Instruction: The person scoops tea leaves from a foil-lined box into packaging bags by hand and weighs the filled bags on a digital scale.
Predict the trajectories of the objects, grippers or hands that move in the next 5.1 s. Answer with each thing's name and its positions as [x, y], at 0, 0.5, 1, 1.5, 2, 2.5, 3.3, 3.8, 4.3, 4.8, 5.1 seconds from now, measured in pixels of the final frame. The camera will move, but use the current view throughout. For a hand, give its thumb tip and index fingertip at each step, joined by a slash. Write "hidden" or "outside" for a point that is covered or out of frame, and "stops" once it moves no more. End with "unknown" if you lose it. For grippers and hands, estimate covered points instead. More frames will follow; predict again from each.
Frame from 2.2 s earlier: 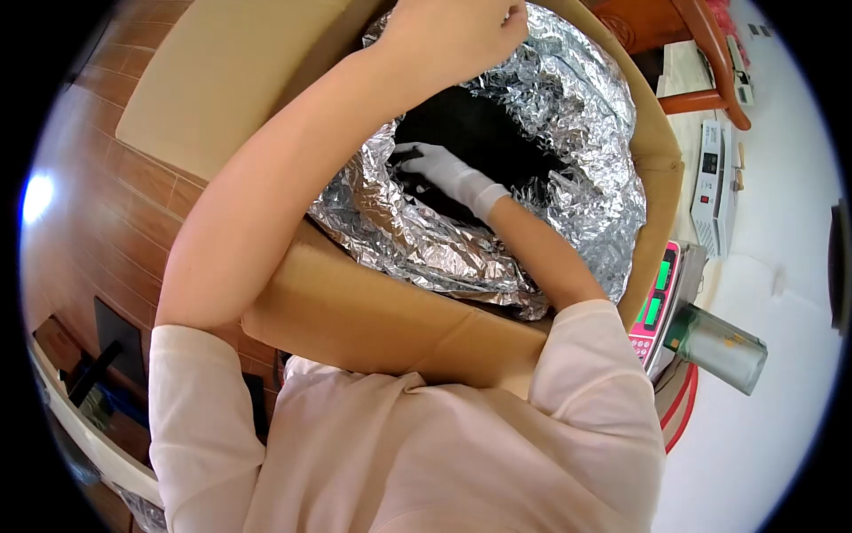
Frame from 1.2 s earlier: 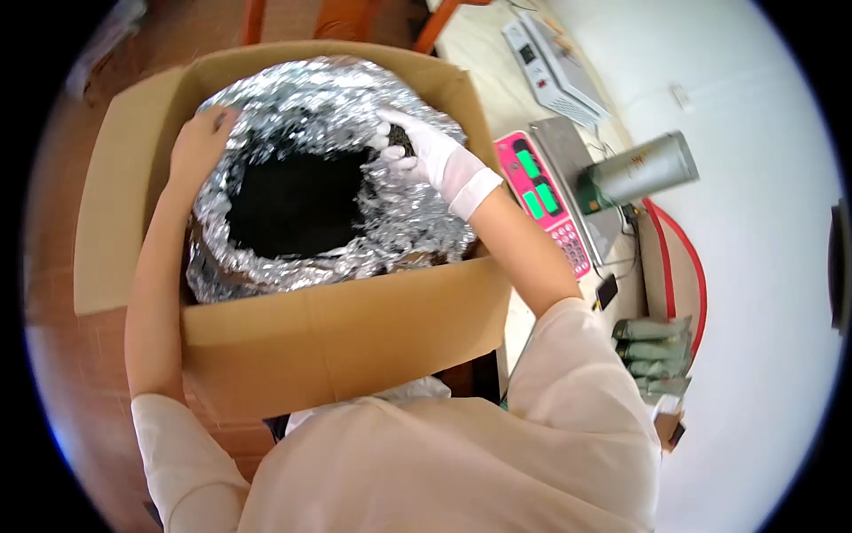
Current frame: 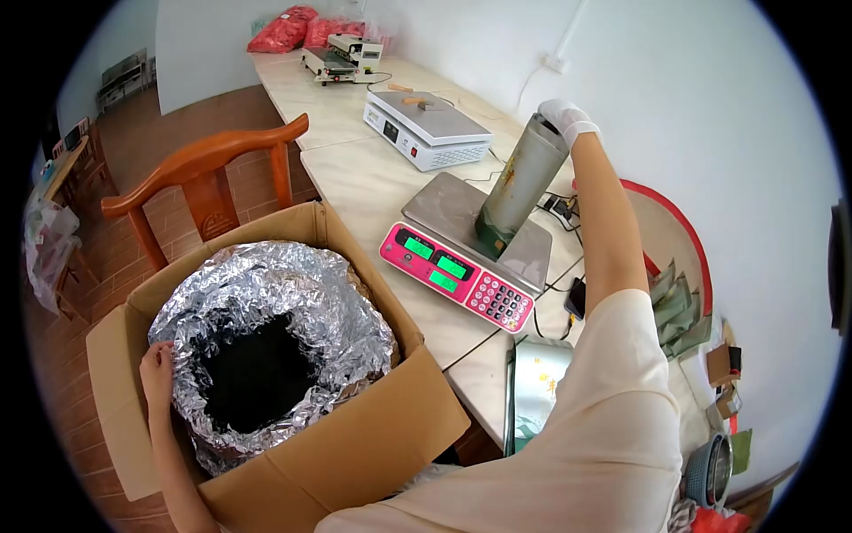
green tea pouch with gold lettering: [520, 187] [520, 187] [520, 187] [520, 187] [520, 187] [520, 187] [520, 187] [520, 187] [516, 184] [339, 189] [234, 340]
left hand: [164, 347]/[169, 347] [162, 346]/[168, 345] [162, 342]/[168, 340] [162, 341]/[168, 337] [163, 341]/[168, 339] [161, 338]/[167, 336] [309, 326]/[307, 294] [377, 377]/[364, 352] [295, 397]/[300, 388] [206, 309]/[182, 268] [162, 326]/[174, 316]
right hand: [546, 104]/[547, 107] [552, 96]/[547, 110] [566, 91]/[554, 103] [557, 76]/[552, 83] [254, 358]/[246, 311] [249, 316]/[255, 314] [376, 258]/[269, 224] [373, 239]/[341, 222] [551, 142]/[567, 142] [391, 133]/[383, 120] [219, 291]/[206, 287]

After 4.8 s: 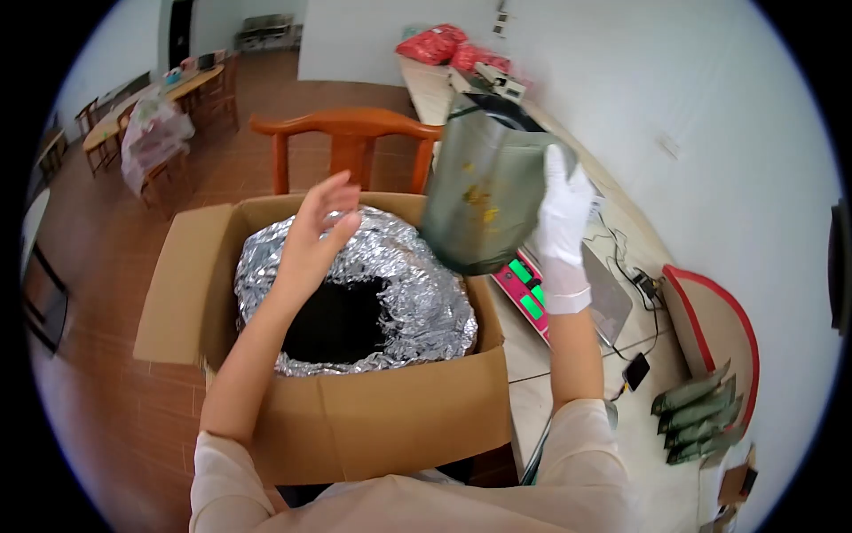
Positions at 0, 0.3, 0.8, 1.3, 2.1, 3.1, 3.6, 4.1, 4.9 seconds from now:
green tea pouch with gold lettering: [486, 187] [336, 274] [331, 284] [331, 307] [330, 330] [332, 331] [331, 323] [347, 322] [343, 301]
left hand: [356, 220]/[345, 182] [297, 220]/[304, 222] [278, 241]/[282, 234] [305, 265]/[302, 264] [322, 298]/[316, 291] [324, 297]/[326, 291] [322, 290]/[319, 286] [324, 286]/[317, 284] [317, 264]/[317, 266]
right hand: [552, 151]/[545, 142] [371, 213]/[356, 208] [363, 244]/[366, 239] [349, 272]/[349, 262] [340, 296]/[351, 294] [341, 298]/[349, 289] [347, 293]/[362, 291] [355, 283]/[354, 261] [373, 269]/[378, 263]

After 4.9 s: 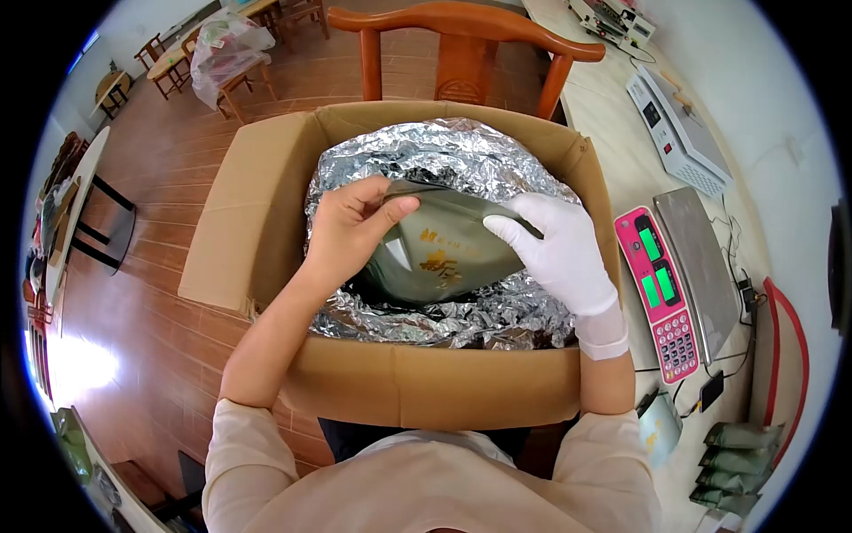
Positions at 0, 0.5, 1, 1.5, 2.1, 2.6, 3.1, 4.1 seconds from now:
green tea pouch with gold lettering: [439, 247] [450, 269] [437, 279] [442, 277] [441, 270] [433, 281] [452, 323] hidden
left hand: [412, 205]/[410, 206] [440, 238]/[432, 239] [435, 252]/[433, 245] [424, 253]/[420, 246] [411, 248]/[410, 244] [410, 236]/[411, 230] [439, 274]/[445, 267] unknown
right hand: [495, 227]/[502, 218] [466, 246]/[477, 233] [453, 262]/[471, 255] [452, 266]/[469, 266] [457, 259]/[476, 259] [462, 250]/[481, 250] [489, 289]/[514, 290] unknown

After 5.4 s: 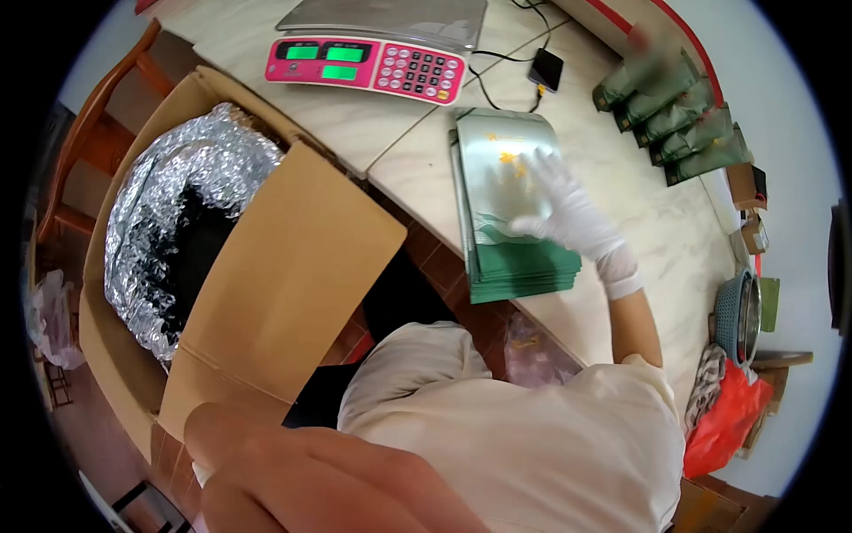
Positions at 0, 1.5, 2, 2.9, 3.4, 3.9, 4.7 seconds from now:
green tea pouch with gold lettering: [513, 197] [429, 128] [91, 253] [153, 195] [150, 206] [147, 219] [172, 188]
left hand: outside [110, 447]/[64, 390] unknown
right hand: [525, 220]/[537, 157] [564, 36]/[481, 32] unknown

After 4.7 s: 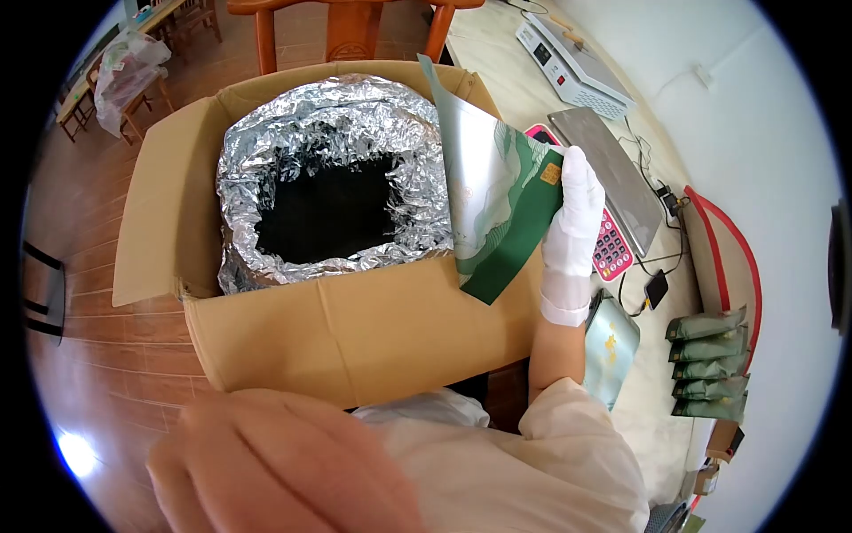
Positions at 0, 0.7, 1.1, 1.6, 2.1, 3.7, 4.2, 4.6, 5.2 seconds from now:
green tea pouch with gold lettering: [490, 189] [502, 192] [493, 194] [486, 195] [484, 196] hidden hidden hidden [489, 228]
right hand: [575, 152]/[539, 152] [592, 164]/[552, 162] [588, 164]/[547, 163] [581, 168]/[542, 165] [579, 167]/[536, 169] unknown

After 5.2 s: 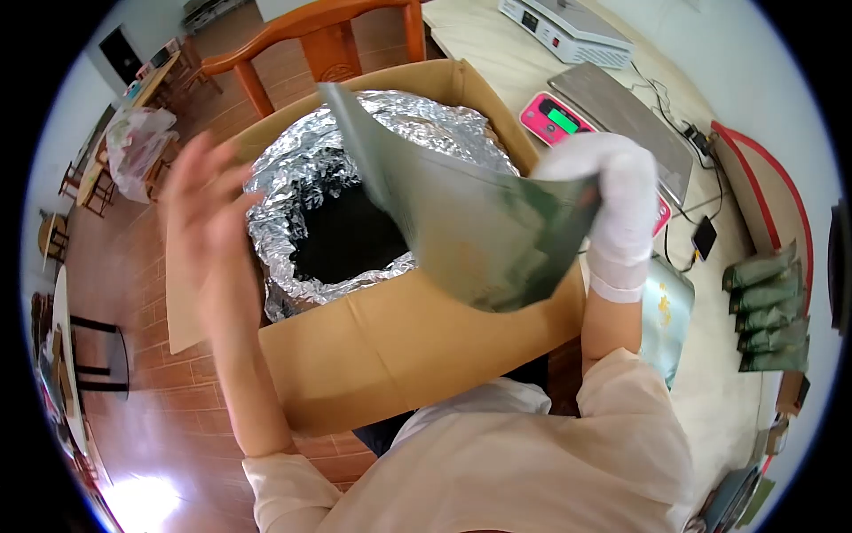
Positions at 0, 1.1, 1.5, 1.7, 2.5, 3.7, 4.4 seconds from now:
green tea pouch with gold lettering: [459, 220] [283, 100] [296, 142] [315, 144] [329, 98] hidden [401, 34]
left hand: [219, 232]/[200, 170] [239, 123]/[273, 109] [267, 128]/[288, 128] [317, 162]/[325, 174] [330, 144]/[330, 160] [305, 106]/[304, 91] [429, 146]/[446, 101]
right hand: [607, 152]/[539, 163] [287, 150]/[288, 94] [305, 154]/[300, 128] [320, 179]/[319, 172] [350, 149]/[331, 129] [340, 137]/[326, 114] [401, 91]/[391, 75]

